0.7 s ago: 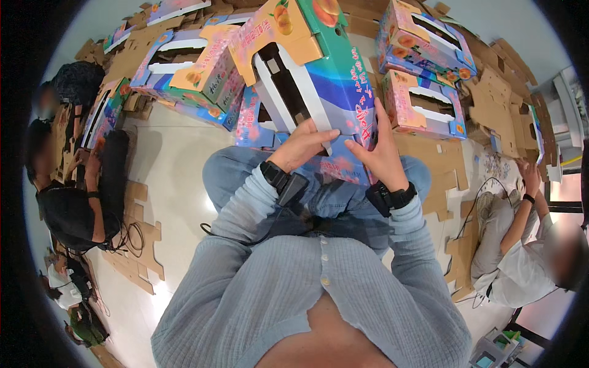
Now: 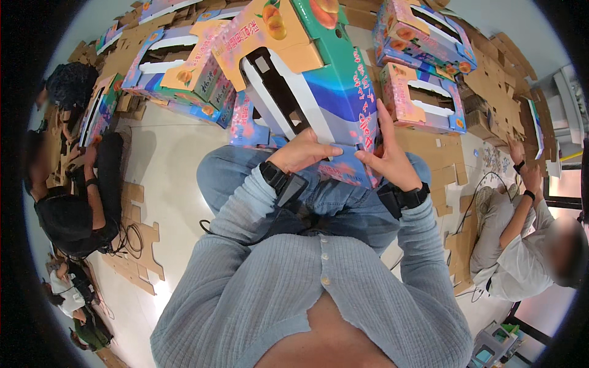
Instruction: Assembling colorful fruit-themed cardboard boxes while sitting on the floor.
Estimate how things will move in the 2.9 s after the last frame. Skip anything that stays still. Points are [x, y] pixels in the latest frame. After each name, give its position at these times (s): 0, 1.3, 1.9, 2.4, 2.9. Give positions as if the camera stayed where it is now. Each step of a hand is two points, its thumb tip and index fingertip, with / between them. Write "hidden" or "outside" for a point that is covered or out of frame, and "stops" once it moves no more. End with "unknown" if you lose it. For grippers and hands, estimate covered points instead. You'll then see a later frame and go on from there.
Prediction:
colorful peach-print cardboard box: [302, 85] [308, 85] [325, 87] [334, 75] [311, 60]
left hand: [339, 152]/[350, 130] [335, 144]/[348, 126] [353, 67]/[363, 61] [315, 31]/[338, 28] [242, 48]/[284, 35]
right hand: [355, 154]/[381, 100] [349, 146]/[378, 96] [376, 158]/[405, 125] [389, 138]/[430, 119] [375, 80]/[420, 43]

